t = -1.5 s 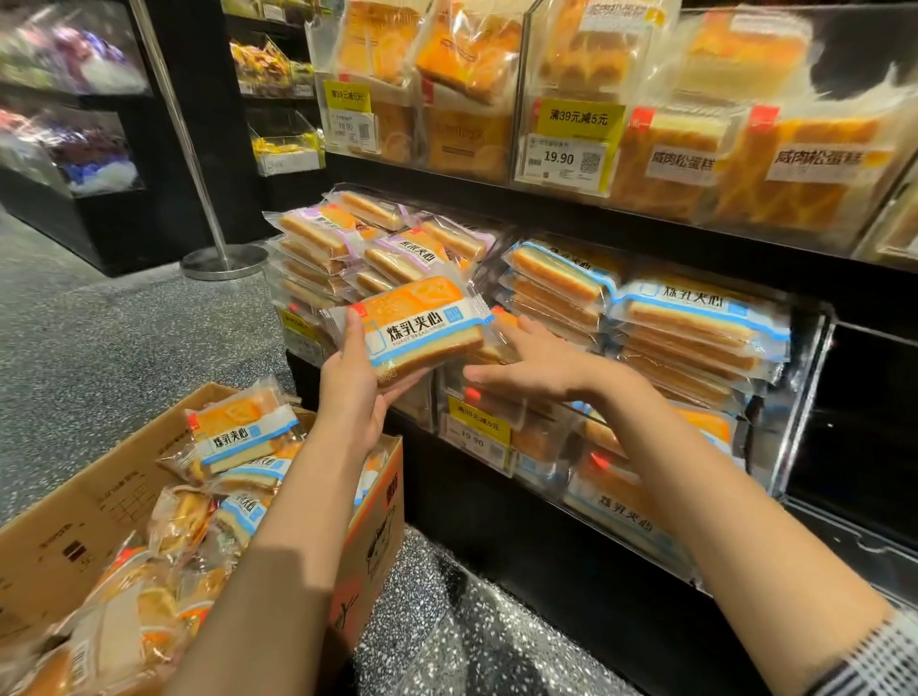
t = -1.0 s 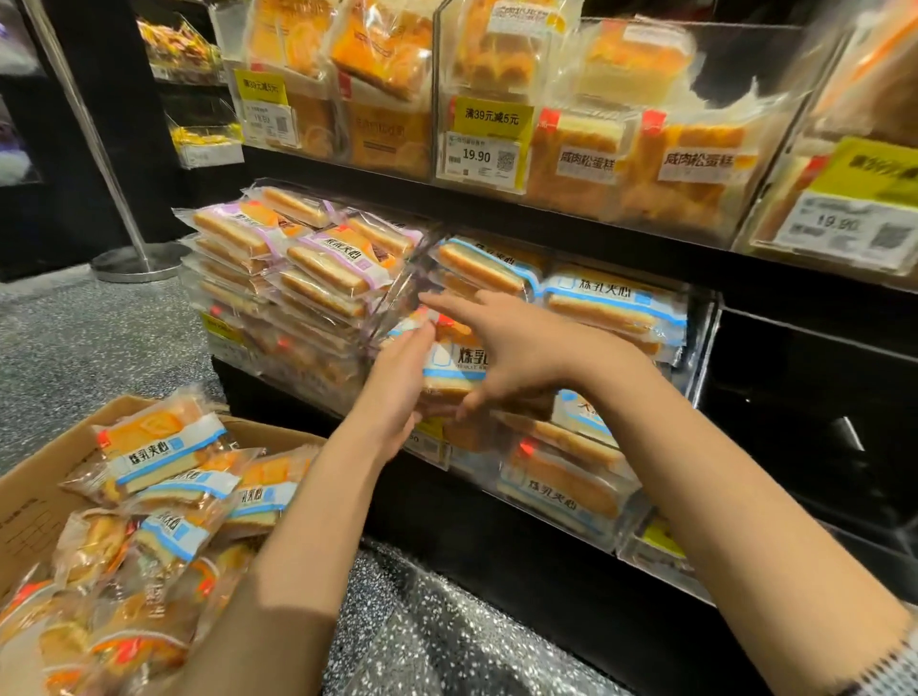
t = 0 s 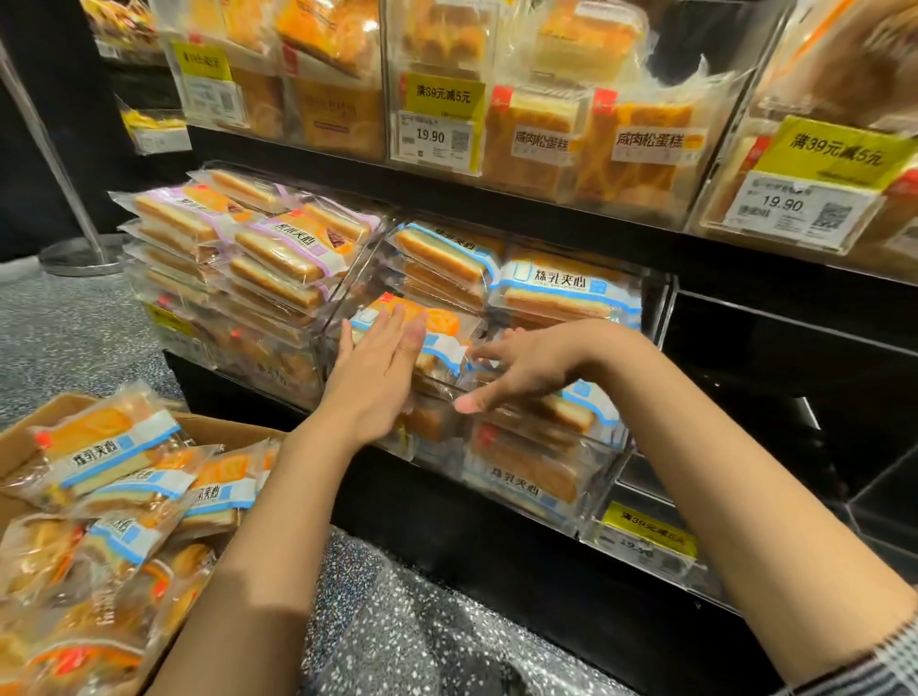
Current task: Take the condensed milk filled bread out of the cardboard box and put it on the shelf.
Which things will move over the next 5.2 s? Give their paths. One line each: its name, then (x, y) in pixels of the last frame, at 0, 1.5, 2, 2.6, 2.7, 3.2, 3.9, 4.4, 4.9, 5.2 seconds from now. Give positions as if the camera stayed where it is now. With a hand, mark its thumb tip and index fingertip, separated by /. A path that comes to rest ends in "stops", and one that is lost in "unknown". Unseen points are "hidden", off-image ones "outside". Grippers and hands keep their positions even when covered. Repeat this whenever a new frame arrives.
blue-label condensed milk bread pack: (146, 484) (122, 494) (108, 450) (25, 515) (23, 518) (70, 479) (246, 277) (405, 258) (402, 246) (399, 240)
blue-label condensed milk bread pack: (225, 488) (225, 488) (225, 488) (215, 463) (213, 459) (203, 435) (360, 265) (527, 321) (562, 306) (566, 291)
left hand: (418, 325)/(427, 301) (72, 526)/(80, 514) (41, 431)/(76, 469) outside outside outside (280, 256)/(234, 243) (348, 273)/(325, 259) (348, 245)/(328, 242) (343, 242)/(323, 239)
right hand: (450, 401)/(468, 351) (212, 533)/(200, 446) (116, 486)/(93, 409) (144, 463)/(140, 480) (149, 460)/(142, 472) (190, 424)/(200, 418) (388, 272)/(396, 261) (536, 318)/(515, 309) (548, 352)/(529, 299) (565, 306)/(556, 273)

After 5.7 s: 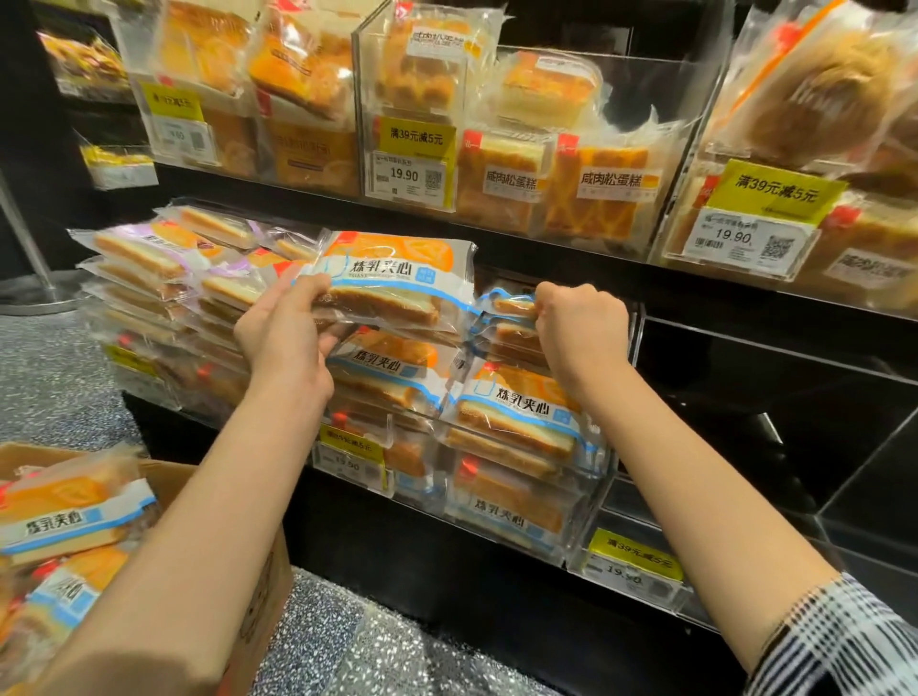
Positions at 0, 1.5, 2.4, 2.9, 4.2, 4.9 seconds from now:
blue-label condensed milk bread pack: (390, 280) (375, 289) (392, 326) (393, 333) (435, 334) (435, 334)
blue-label condensed milk bread pack: (173, 538) (173, 538) (173, 538) (173, 538) (180, 542) (150, 495)
left hand: (333, 277)/(312, 266) (333, 262)/(334, 276) (340, 290)/(374, 300) (378, 357)/(377, 312) (87, 592)/(93, 589) (104, 463)/(103, 497)
right hand: (533, 312)/(544, 306) (470, 411)/(467, 330) (379, 366)/(398, 291) (371, 363)/(392, 302) (189, 545)/(225, 503) (163, 526)/(197, 475)

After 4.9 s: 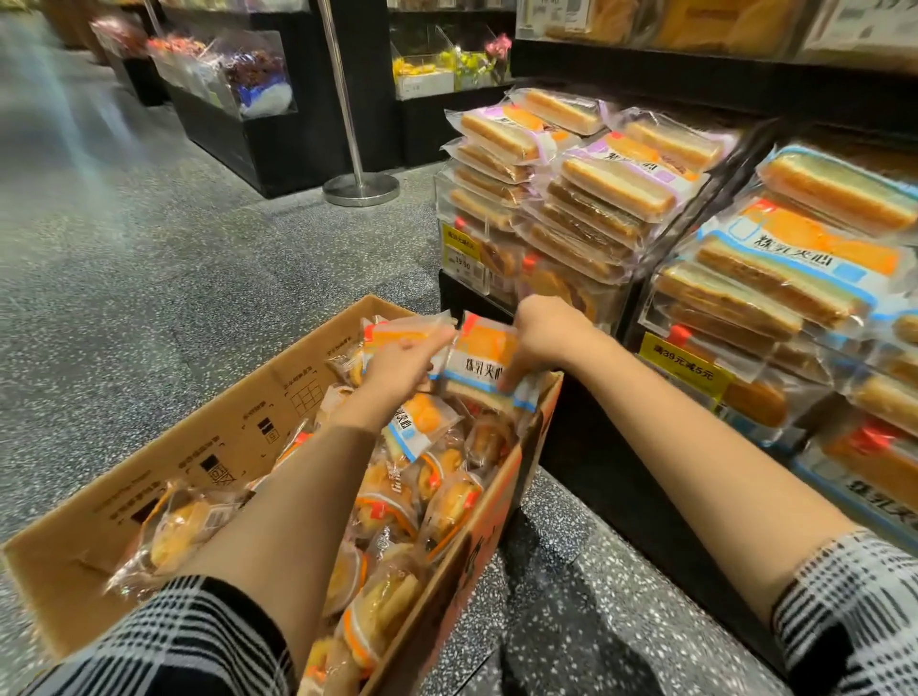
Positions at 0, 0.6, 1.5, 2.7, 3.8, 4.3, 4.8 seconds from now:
blue-label condensed milk bread pack: (488, 362) (302, 337) (382, 318) outside outside outside outside
blue-label condensed milk bread pack: (416, 426) (416, 426) (489, 351) outside outside outside outside
left hand: (461, 324)/(446, 353) (274, 325)/(294, 346) (385, 311)/(334, 300) outside/(904, 77) (869, 387)/outside (896, 320)/outside (910, 327)/outside
right hand: (493, 391)/(522, 356) (447, 370)/(468, 391) (515, 365)/(489, 351) outside outside outside outside

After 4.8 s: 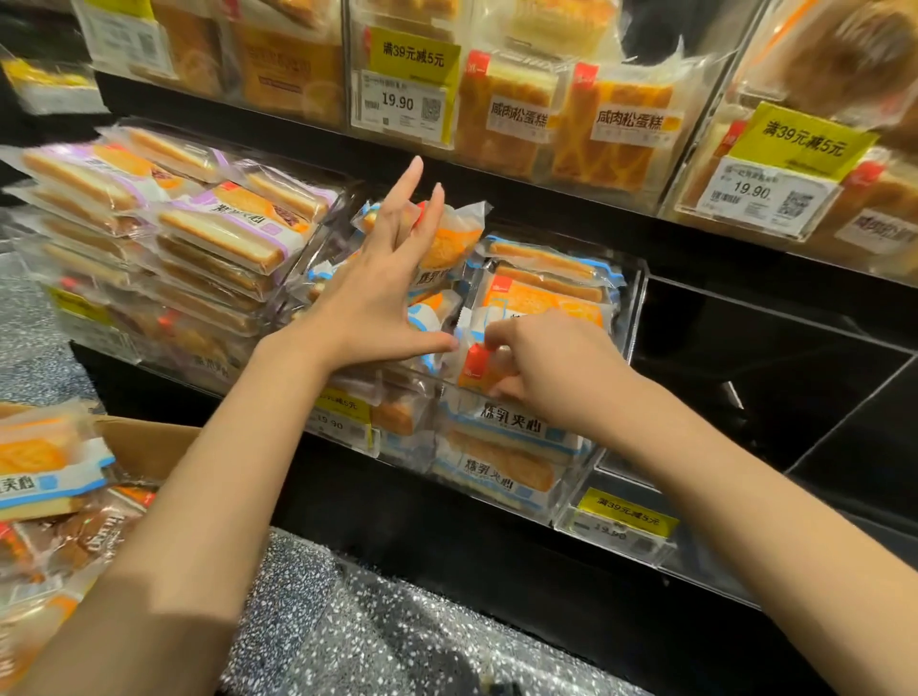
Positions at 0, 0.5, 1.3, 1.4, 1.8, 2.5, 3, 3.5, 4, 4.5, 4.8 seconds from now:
blue-label condensed milk bread pack: (433, 241) (396, 218) (343, 290) (354, 308) (402, 224) (389, 285) (408, 299) (397, 307) (359, 325) (365, 342) (362, 338)
blue-label condensed milk bread pack: (514, 390) (511, 390) (479, 396) stops
left hand: (455, 340)/(440, 184) (384, 216)/(356, 129) (283, 213)/(301, 230) (300, 231)/(306, 248) (305, 269)/(307, 254) (300, 300)/(308, 284) (307, 309)/(260, 259) (319, 306)/(279, 188) (300, 259)/(312, 192) (324, 292)/(339, 283) (276, 262)/(284, 240)
right hand: (486, 376)/(479, 342) (488, 356)/(460, 304) (331, 292)/(356, 278) (346, 321)/(364, 306) (364, 241)/(411, 225) (362, 312)/(397, 282) (389, 330)/(414, 295) (388, 321)/(405, 302) (359, 316)/(366, 308) (367, 329)/(355, 304) (318, 282)/(338, 264)

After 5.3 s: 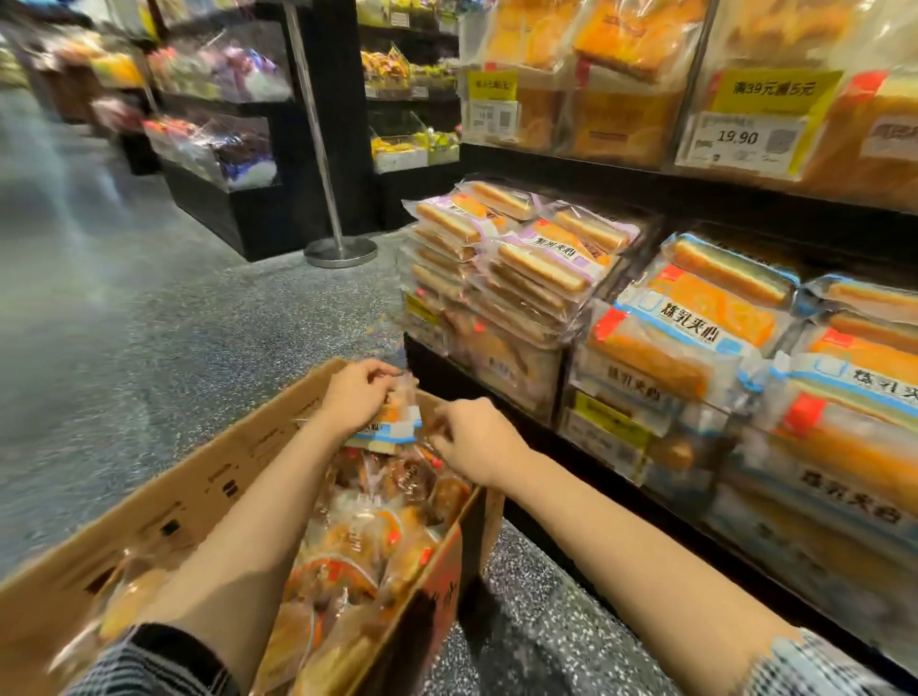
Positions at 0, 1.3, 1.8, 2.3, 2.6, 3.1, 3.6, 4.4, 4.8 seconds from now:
blue-label condensed milk bread pack: (384, 416) (332, 459) (280, 460) (300, 412) (381, 356) (601, 266) (721, 268) (711, 280) (684, 265)
blue-label condensed milk bread pack: hidden (357, 399) (378, 408) (399, 381) (465, 317) (916, 279) outside stops
left hand: (389, 381)/(401, 378) (334, 453)/(330, 445) (287, 449)/(273, 441) (306, 402)/(293, 403) (388, 339)/(380, 346) (587, 245)/(567, 252) (666, 252)/(642, 254) (655, 266)/(644, 266) (604, 241)/(621, 234)
right hand: (433, 434)/(434, 434) (367, 431)/(369, 421) (398, 425)/(391, 412) (406, 384)/(413, 361) (458, 341)/(462, 300) (915, 293)/outside outside (674, 334)/(708, 203) (662, 310)/(653, 241)

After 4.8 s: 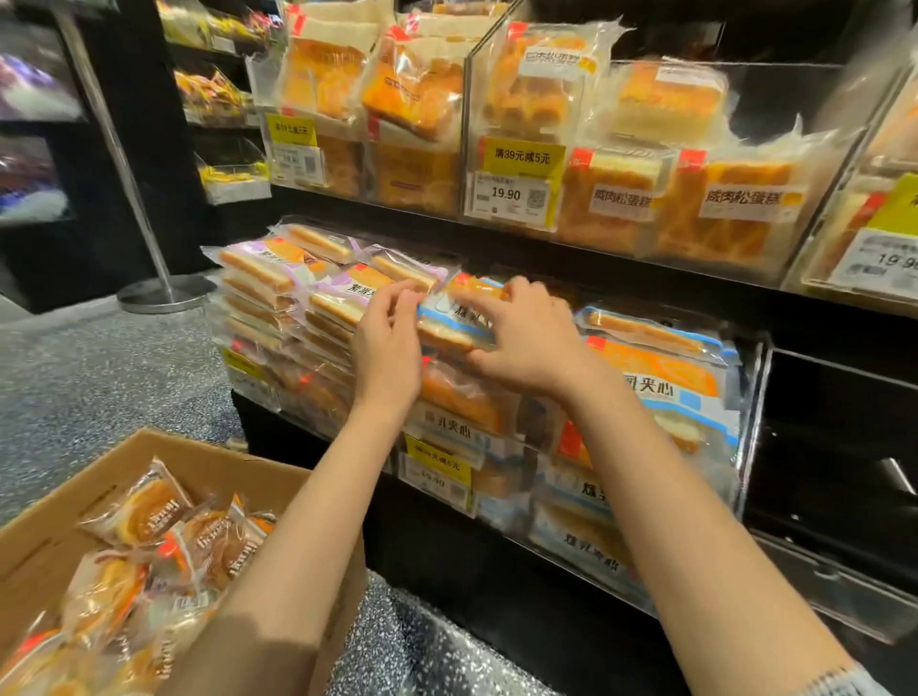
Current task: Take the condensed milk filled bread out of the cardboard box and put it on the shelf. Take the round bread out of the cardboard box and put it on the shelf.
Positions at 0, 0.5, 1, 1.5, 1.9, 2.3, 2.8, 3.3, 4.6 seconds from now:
blue-label condensed milk bread pack: (462, 313) (462, 330) (458, 319) (477, 335) stops
left hand: (402, 288)/(420, 280) (411, 326)/(432, 305) (405, 321)/(418, 303) (121, 533)/(146, 512) outside outside outside outside outside/(23, 612)
right hand: (463, 350)/(451, 285) (437, 355)/(453, 312) (421, 330)/(453, 277) (104, 495)/(130, 495) outside outside outside outside outside

